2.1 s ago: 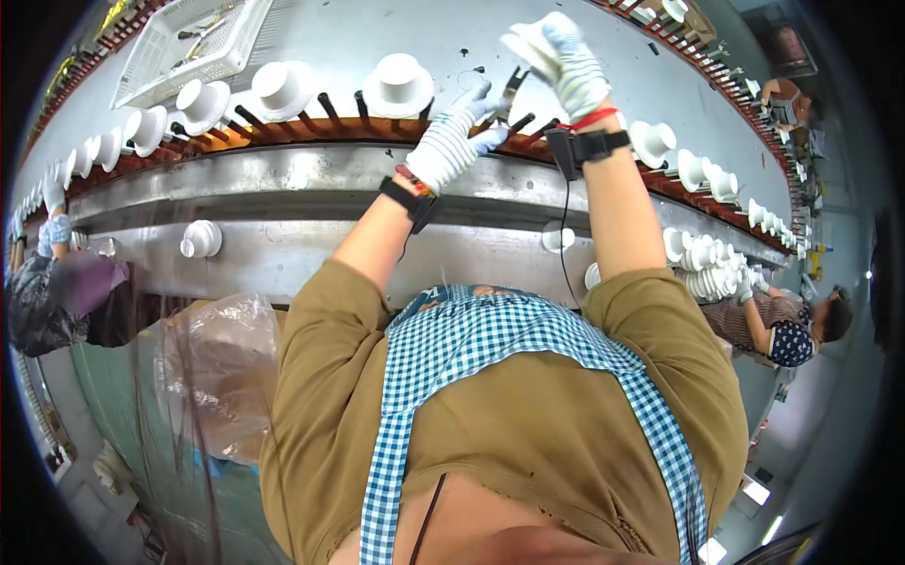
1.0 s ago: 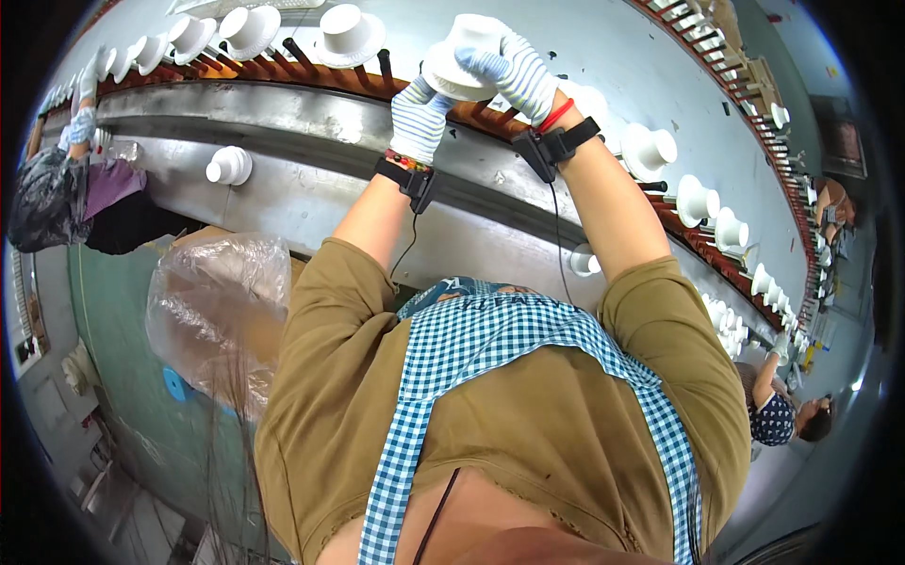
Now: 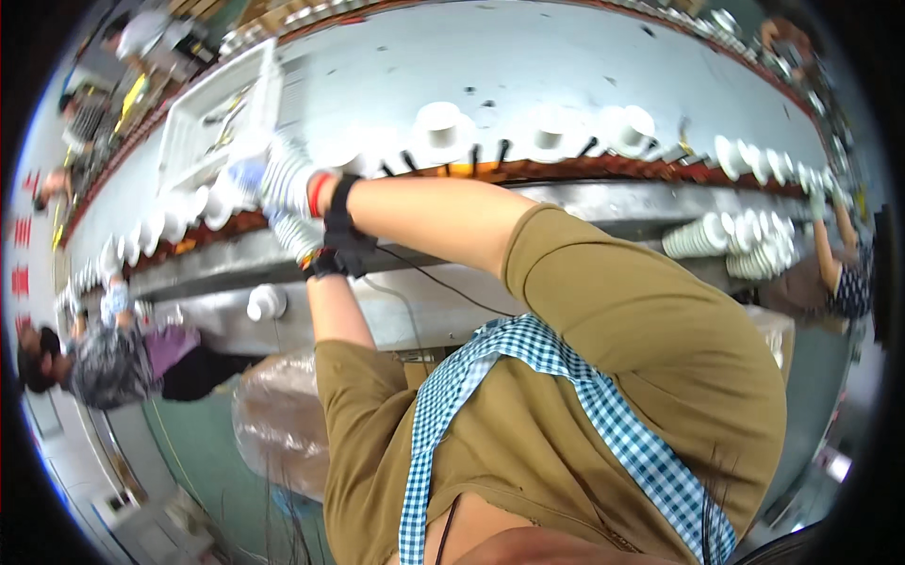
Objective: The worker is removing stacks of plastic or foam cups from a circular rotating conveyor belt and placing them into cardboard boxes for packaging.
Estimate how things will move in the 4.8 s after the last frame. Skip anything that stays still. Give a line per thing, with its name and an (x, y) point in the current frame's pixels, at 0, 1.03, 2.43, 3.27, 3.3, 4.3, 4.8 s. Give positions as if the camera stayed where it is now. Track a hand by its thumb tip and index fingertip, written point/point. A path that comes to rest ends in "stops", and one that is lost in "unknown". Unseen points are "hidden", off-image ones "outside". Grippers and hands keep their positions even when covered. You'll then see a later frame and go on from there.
short stack of white flanged cups: (247, 181) (554, 126) (724, 124) (624, 124) (626, 130) (626, 130) hidden
white flanged plastic cup: hidden hidden hidden hidden hidden (782, 214) (770, 178)
left hand: (309, 186)/(304, 180) (584, 149)/(570, 144) (737, 167)/(735, 160) (690, 178)/(686, 173) (687, 181)/(685, 177) (736, 213)/(734, 212) (762, 188)/(762, 178)
right hand: (242, 181)/(246, 165) (606, 139)/(617, 105) (770, 126)/(761, 125) (716, 156)/(709, 143) (721, 162)/(715, 150) (793, 217)/(786, 211) (782, 170)/(777, 169)

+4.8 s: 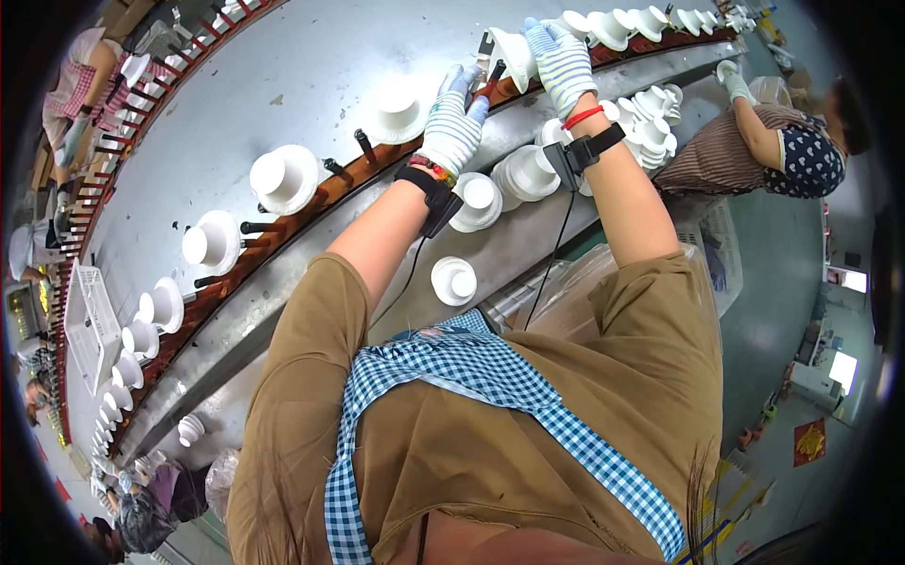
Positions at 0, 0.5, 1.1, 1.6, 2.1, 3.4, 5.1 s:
white flanged plastic cup: (515, 58) (458, 73) (439, 88) (420, 87) (571, 104) hidden hidden
long stack of white flanged cups: hidden hidden hidden (671, 256) (671, 256) (695, 206) (725, 170)
left hand: (484, 99)/(481, 76) (450, 102)/(454, 97) (418, 112)/(412, 102) (423, 155)/(424, 143) (625, 262)/(626, 258) (699, 218)/(693, 217) (717, 193)/(708, 188)
right hand: (526, 26)/(526, 29) (432, 49)/(437, 45) (406, 85)/(409, 76) (381, 111)/(380, 94) (697, 225)/(698, 220) (699, 153)/(694, 150) (757, 154)/(740, 145)

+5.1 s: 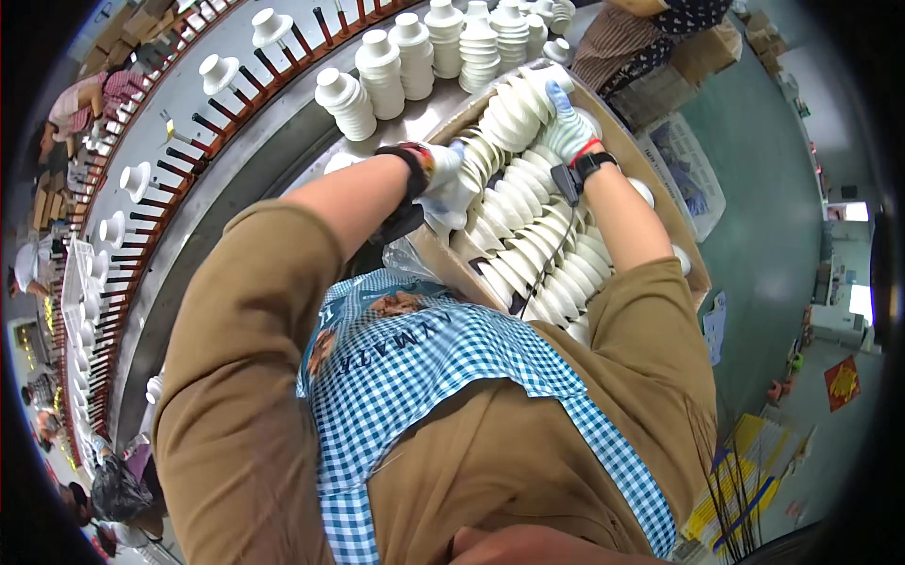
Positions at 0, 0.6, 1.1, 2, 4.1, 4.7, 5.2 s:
long stack of white flanged cups: (498, 138) (530, 96) (289, 173) (110, 197) (172, 96) (164, 104) (156, 129)
left hand: (456, 199)/(454, 192) (506, 89)/(477, 68) (268, 190)/(267, 181) (133, 218)/(131, 212) (189, 128)/(185, 121) (180, 125)/(181, 122) (159, 152)/(164, 134)
right hand: (552, 75)/(512, 78) (585, 85)/(541, 61) (280, 163)/(277, 160) (96, 191)/(107, 194) (165, 83)/(166, 84) (157, 104)/(152, 100) (158, 140)/(147, 126)

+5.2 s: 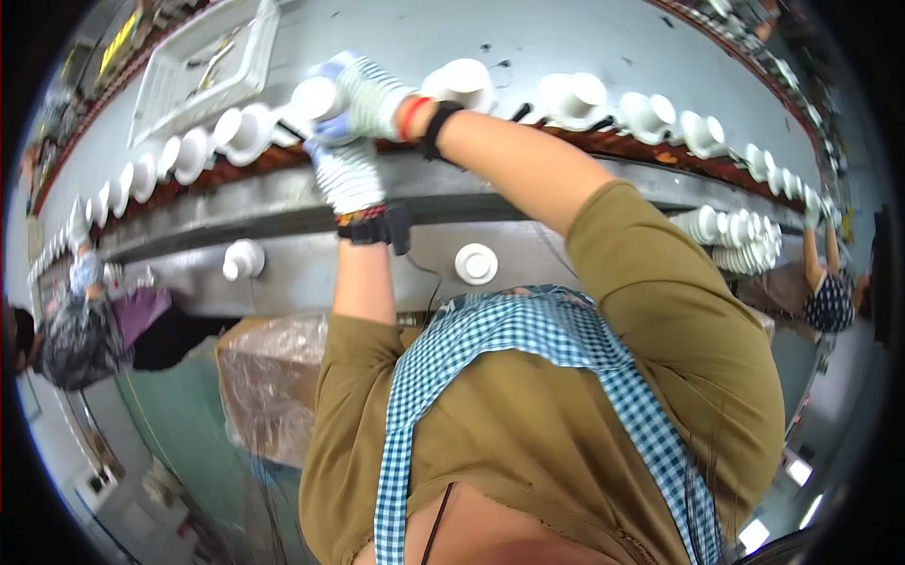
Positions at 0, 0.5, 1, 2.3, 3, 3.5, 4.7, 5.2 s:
long stack of white flanged cups: (325, 107) (335, 116) (748, 127) (601, 98) (514, 87) (493, 87) (715, 138) (649, 128)
left hand: (310, 126)/(330, 100) (325, 157)/(314, 134) (678, 172)/(682, 146) (575, 102)/(576, 86) (486, 81)/(494, 65) (472, 133)/(463, 107) (656, 140)/(656, 135) (599, 123)/(587, 105)
right hand: (320, 129)/(316, 87) (329, 136)/(326, 79) (750, 112)/(738, 103) (600, 113)/(602, 80) (503, 93)/(510, 65) (481, 111)/(480, 86) (715, 127)/(707, 134) (648, 145)/(642, 115)

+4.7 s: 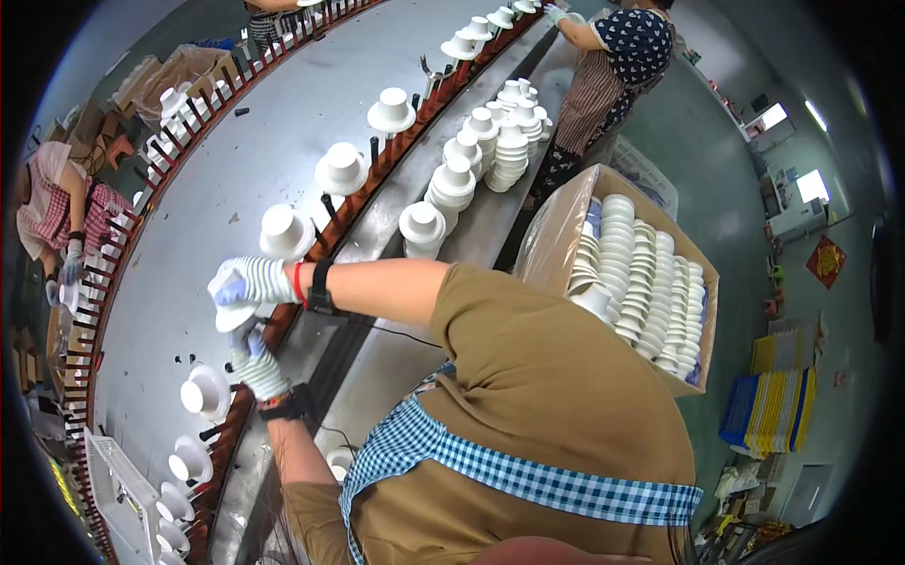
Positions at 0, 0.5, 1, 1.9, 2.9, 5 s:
long stack of white flanged cups: (236, 298) (214, 382) (206, 397) hidden hidden hidden
short stack of white flanged cups: (341, 462) (341, 462) (341, 462) (350, 422) (370, 390) (188, 461)
left hand: (252, 330)/(252, 320) (225, 378)/(213, 368) (224, 433)/(221, 417) (337, 433)/(342, 427) (355, 394)/(364, 383) (197, 464)/(189, 447)
right hand: (217, 305)/(230, 309) (221, 405)/(204, 377) (209, 413)/(197, 391) (356, 436)/(347, 407) (377, 398)/(368, 373) (201, 480)/(182, 451)

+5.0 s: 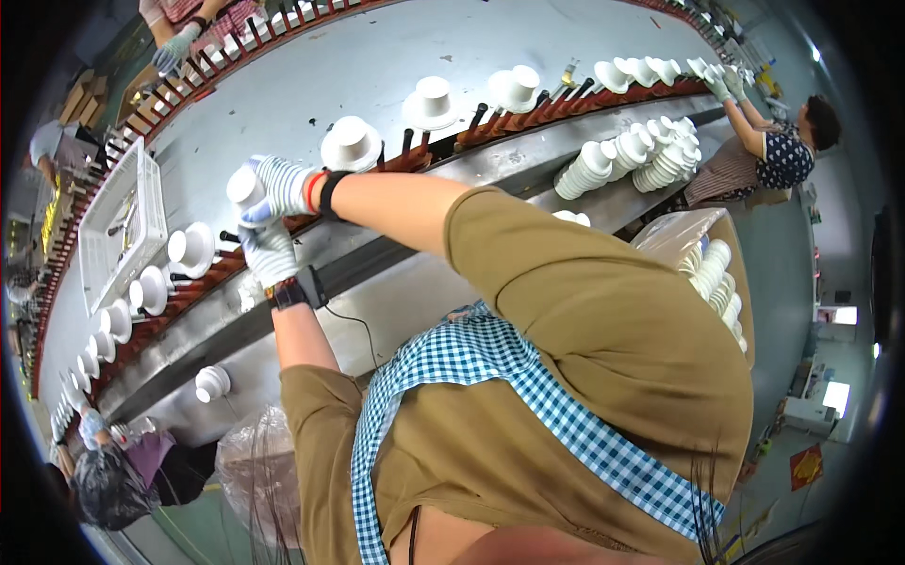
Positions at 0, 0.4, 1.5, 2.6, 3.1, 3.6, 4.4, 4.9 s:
short stack of white flanged cups: (250, 194) (233, 187) (451, 98) hidden hidden hidden hidden hidden
stack of white flanged cups: hidden hidden hidden (704, 237) (723, 223) (729, 192) (734, 181) (658, 167)
left hand: (242, 216)/(247, 196) (242, 242)/(228, 236) (450, 149)/(442, 137) (697, 264)/(721, 259) (728, 236)/(739, 226) (738, 188)/(738, 171) (741, 179)/(729, 159) (667, 167)/(646, 154)
right hand: (248, 220)/(247, 184) (215, 197)/(219, 179) (445, 115)/(449, 93) (699, 231)/(698, 201) (720, 208)/(719, 194) (725, 185)/(718, 179) (735, 173)/(726, 165) (662, 176)/(656, 153)

